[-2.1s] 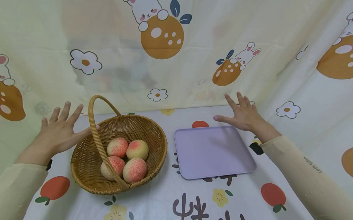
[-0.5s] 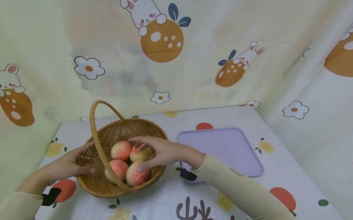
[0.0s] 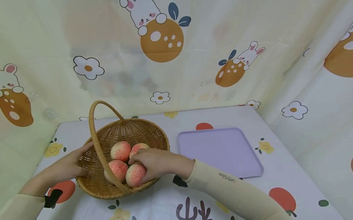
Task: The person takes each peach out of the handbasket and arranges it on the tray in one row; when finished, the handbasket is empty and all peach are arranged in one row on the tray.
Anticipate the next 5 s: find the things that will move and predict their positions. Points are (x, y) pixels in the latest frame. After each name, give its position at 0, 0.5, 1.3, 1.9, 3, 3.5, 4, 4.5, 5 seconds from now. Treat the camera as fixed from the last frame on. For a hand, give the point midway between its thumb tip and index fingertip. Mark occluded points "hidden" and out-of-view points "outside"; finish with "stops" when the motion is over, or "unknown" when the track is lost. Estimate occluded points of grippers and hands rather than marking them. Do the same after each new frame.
pink-red peach: (136, 175) (136, 173) (176, 128) (189, 149) stops
yellow peach with red tip: (140, 150) (140, 150) (140, 150) (140, 150) (140, 150) (140, 150) (139, 154) (137, 148) (167, 128)
right hand: (141, 172) (142, 171) (183, 122) (194, 142) (177, 129) (144, 141) (146, 152) (144, 148) (173, 126)

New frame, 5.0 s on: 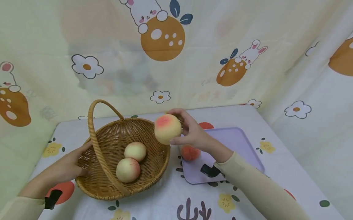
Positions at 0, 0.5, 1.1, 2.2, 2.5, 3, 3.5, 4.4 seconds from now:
yellow peach with red tip: (168, 129) (198, 125) (212, 143) (210, 149) stops
pale peach with red speckles: (128, 170) (128, 170) (128, 170) (128, 170) (128, 170) (126, 170) (129, 175) (144, 148)
right hand: (174, 126) (200, 123) (213, 140) (182, 126) (151, 133) (130, 162) (136, 174) (150, 149)

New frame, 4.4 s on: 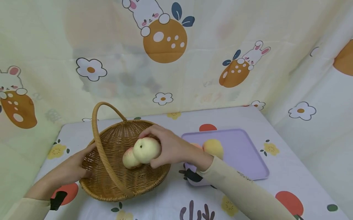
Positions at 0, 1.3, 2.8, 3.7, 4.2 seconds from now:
pale peach with red speckles: (147, 150) (235, 141) (232, 150) stops
right hand: (153, 150) (234, 137) (213, 122) (143, 141) (141, 154)

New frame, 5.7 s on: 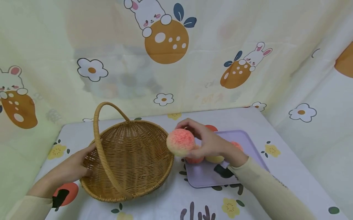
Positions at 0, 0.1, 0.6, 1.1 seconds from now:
cream peach with pink blush: (180, 142) (193, 140) (239, 134) (254, 143)
right hand: (186, 141) (198, 138) (241, 130) (255, 139)

